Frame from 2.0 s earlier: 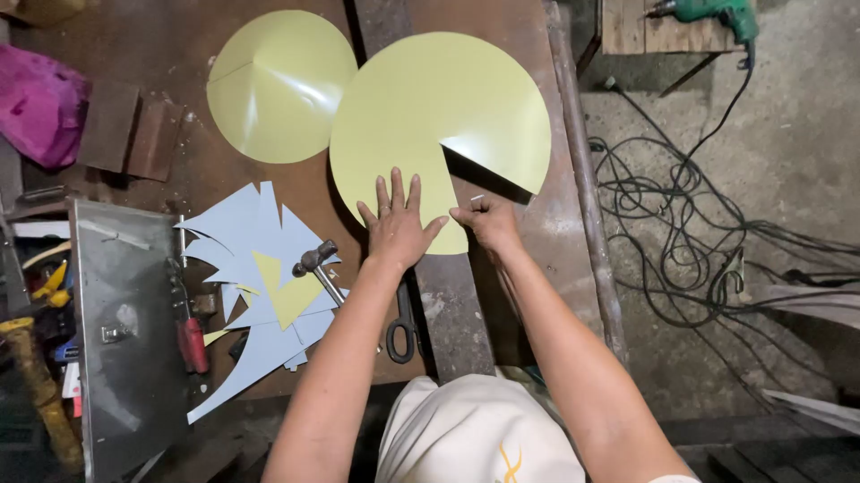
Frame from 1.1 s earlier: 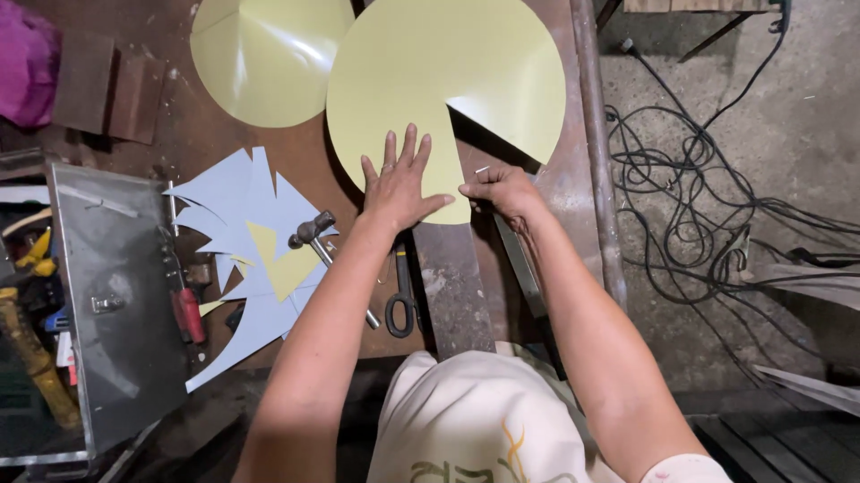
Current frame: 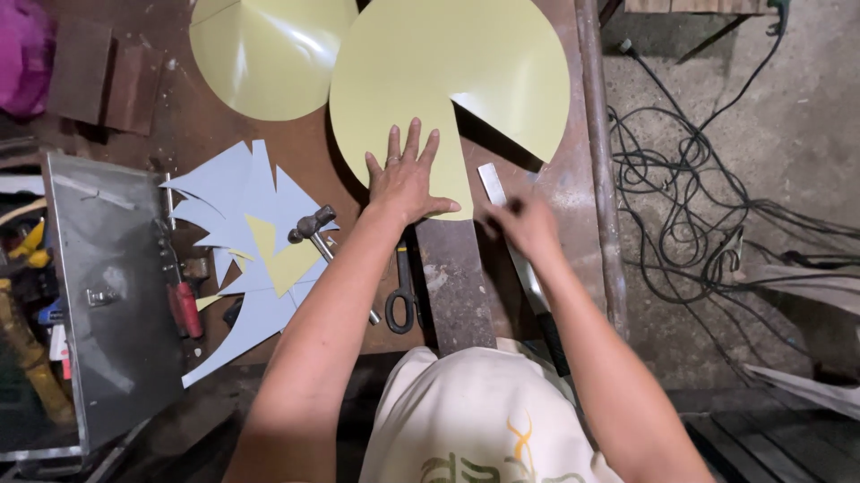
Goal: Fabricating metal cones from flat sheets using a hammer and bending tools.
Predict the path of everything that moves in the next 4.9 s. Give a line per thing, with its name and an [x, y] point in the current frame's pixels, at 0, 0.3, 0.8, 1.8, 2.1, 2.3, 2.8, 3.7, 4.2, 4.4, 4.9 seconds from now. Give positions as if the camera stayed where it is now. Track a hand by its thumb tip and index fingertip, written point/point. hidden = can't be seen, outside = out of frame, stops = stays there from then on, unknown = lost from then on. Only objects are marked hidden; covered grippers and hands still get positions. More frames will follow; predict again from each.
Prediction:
yellow sheet-metal disc with wedge cut out: [442, 81] [438, 87] [432, 94] [431, 99] [430, 97] [433, 99] [426, 96] [433, 100] [439, 101] stops
bent flat steel bar: [523, 268] [518, 262] [531, 228] [495, 246] [476, 223] [501, 227] [472, 189] [486, 234] [446, 192] [466, 216] [472, 209]
left hand: [456, 214]/[434, 128] [451, 217]/[432, 130] [448, 221]/[431, 131] [443, 225]/[425, 137] [445, 222]/[427, 135] [442, 222]/[427, 137] [442, 219]/[423, 124] stops
right hand: [492, 211]/[508, 208] [529, 312]/[546, 308] [528, 313]/[545, 324] [511, 290]/[528, 306] [503, 267]/[518, 286] [519, 279]/[537, 287] [493, 233]/[511, 247] [516, 285]/[512, 304] [471, 257]/[464, 281] [490, 273]/[481, 292] [491, 277]/[501, 268]

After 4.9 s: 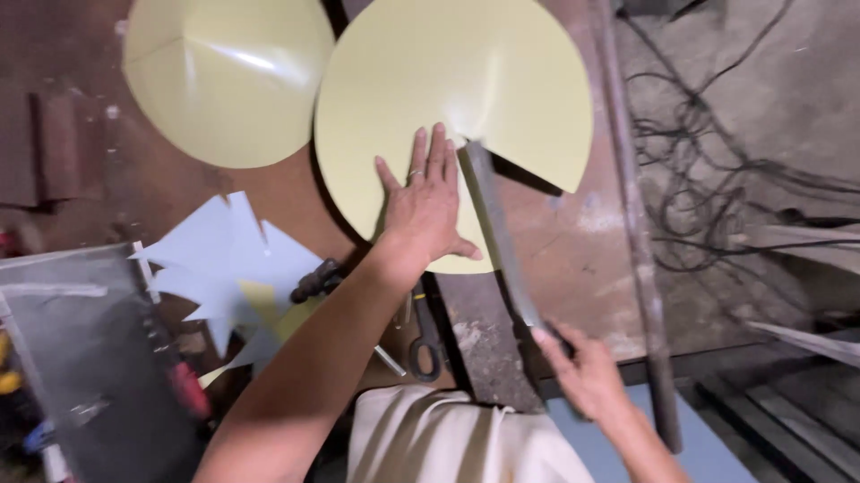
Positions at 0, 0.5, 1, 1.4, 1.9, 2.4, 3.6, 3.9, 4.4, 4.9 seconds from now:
bent flat steel bar: [512, 272] [493, 178] [508, 167] [500, 171] [504, 209] [540, 316] [538, 284] [563, 271] [567, 249] [548, 253]
left hand: [472, 260]/[442, 138] [474, 264]/[439, 141] [477, 262]/[442, 138] [474, 259]/[438, 135] [471, 262]/[442, 136] [484, 259]/[455, 125] stops
right hand: [534, 329]/[540, 310] [524, 221]/[530, 237] [537, 222]/[536, 234] [534, 227]/[536, 244] [538, 242]/[541, 254] [543, 388]/[537, 380] [528, 343]/[520, 359] [543, 322]/[540, 358] [545, 295]/[546, 340] [528, 301]/[530, 328]

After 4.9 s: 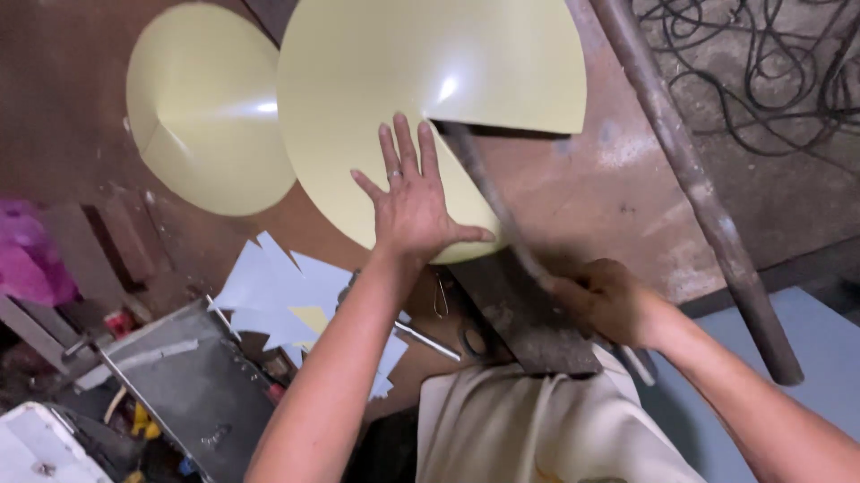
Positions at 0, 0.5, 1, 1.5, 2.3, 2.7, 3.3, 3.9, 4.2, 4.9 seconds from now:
yellow sheet-metal disc with wedge cut out: [415, 105] [415, 105] [421, 106] [408, 106] [414, 94] [459, 173] [521, 311] [500, 219] stops
bent flat steel bar: [521, 248] [537, 314] [526, 270] [464, 250] [589, 335] [634, 369] outside stops
left hand: [489, 248]/[414, 129] [489, 247]/[418, 125] [485, 246]/[417, 125] [484, 239]/[418, 121] [434, 272]/[428, 166] [499, 291]/[500, 251] [403, 248]/[333, 230] [379, 202]/[374, 212] [375, 190]/[364, 195] [460, 170]/[422, 120]
right hand: [551, 284]/[563, 310] [583, 315]/[601, 349] [587, 254]/[585, 277] [549, 269]/[569, 302] [618, 340]/[619, 304] [607, 300]/[636, 271] [675, 249]/[658, 229] [600, 123]/[626, 96] [483, 191]/[497, 169] [528, 165]/[531, 159]

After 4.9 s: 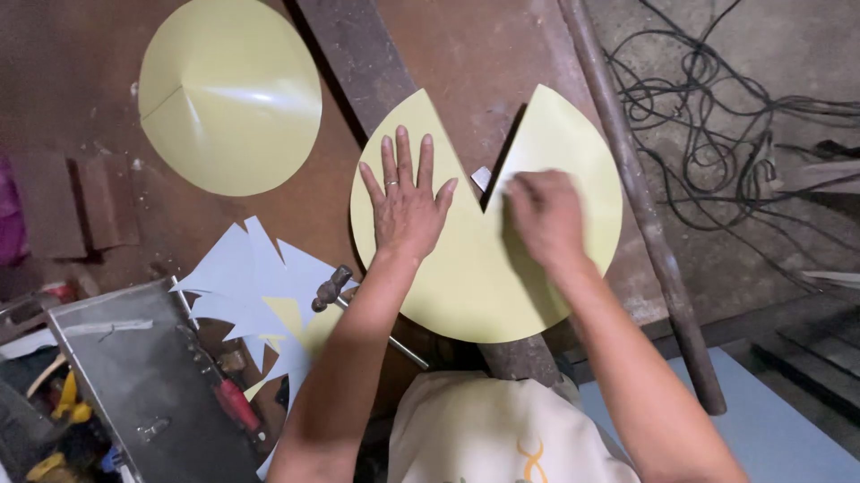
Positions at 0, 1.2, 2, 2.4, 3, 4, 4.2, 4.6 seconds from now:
bent flat steel bar: [482, 180] [518, 295] [530, 279] [536, 244] [511, 213] [499, 179] [514, 197] [540, 228]
left hand: [455, 182]/[428, 134] [440, 164]/[424, 125] [442, 167]/[428, 129] [443, 167]/[429, 127] [440, 165]/[425, 126] [427, 155]/[407, 119] stops
right hand: [518, 184]/[519, 180] [562, 350]/[561, 384] [573, 347]/[567, 368] [563, 306]/[544, 318] [544, 264]/[528, 276] [526, 237]/[521, 245] [539, 253]/[535, 258] [562, 280]/[549, 288]

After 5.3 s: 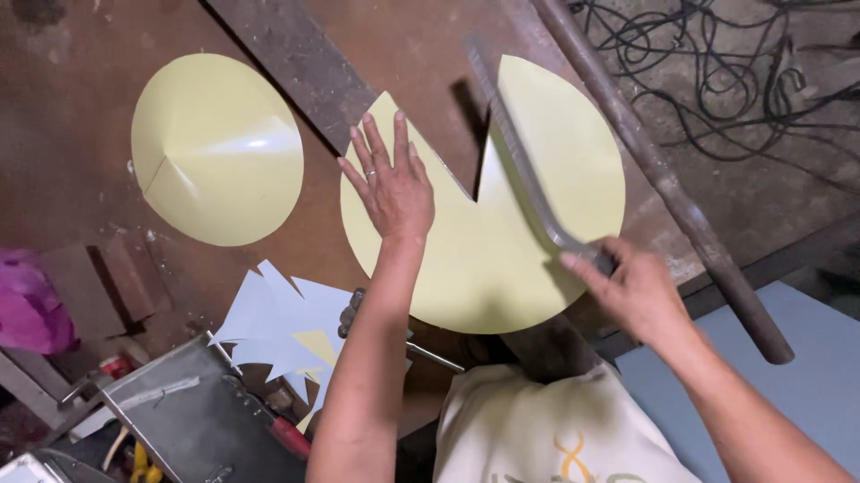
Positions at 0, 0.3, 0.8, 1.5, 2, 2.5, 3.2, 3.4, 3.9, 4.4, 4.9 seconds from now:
bent flat steel bar: [533, 192] [652, 162] [634, 266] [634, 266] [634, 266] [634, 266] [634, 266] [634, 266] [634, 266] [640, 245] [668, 189]
left hand: [414, 150]/[400, 111] [412, 148]/[399, 109] [413, 149]/[396, 110] [415, 146]/[398, 107] [416, 144]/[395, 106] [450, 194]/[379, 112] [458, 214]/[379, 113] stops
right hand: [571, 264]/[595, 259] [659, 225]/[668, 239] [549, 200]/[561, 180] [464, 189]/[475, 176] [463, 187]/[476, 177] [463, 185]/[477, 178] [463, 185]/[476, 180] [462, 184]/[475, 179] [463, 184]/[478, 176] [628, 241]/[664, 225] [664, 280]/[682, 275]

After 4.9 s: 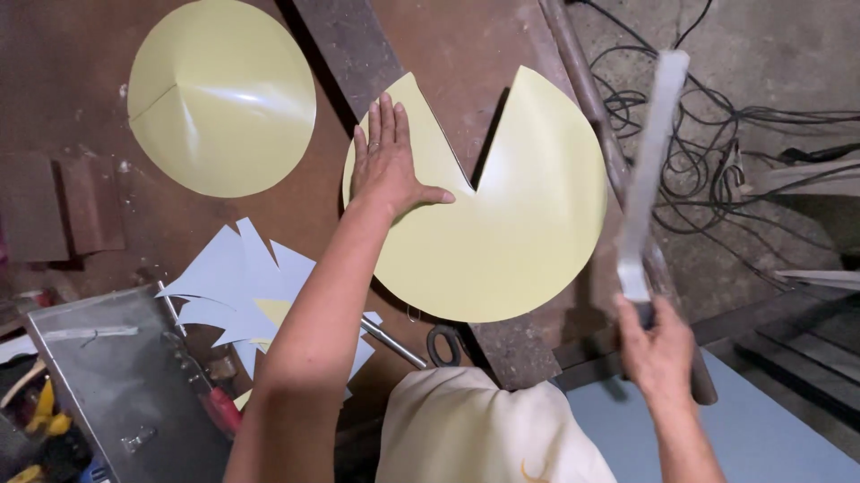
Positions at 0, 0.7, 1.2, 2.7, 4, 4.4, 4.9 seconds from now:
bent flat steel bar: [640, 215] [468, 169] [478, 142] [498, 264] [515, 185] [500, 163] [481, 187]
left hand: [451, 206]/[396, 101] [450, 206]/[395, 104] [451, 207]/[393, 104] [456, 207]/[423, 104] [452, 210]/[400, 103] stops
right hand: [619, 302]/[633, 303] [495, 231]/[513, 237] [505, 224]/[527, 246] [532, 322]/[530, 328] [533, 240]/[527, 267] [522, 218]/[520, 242] [514, 233]/[516, 251]

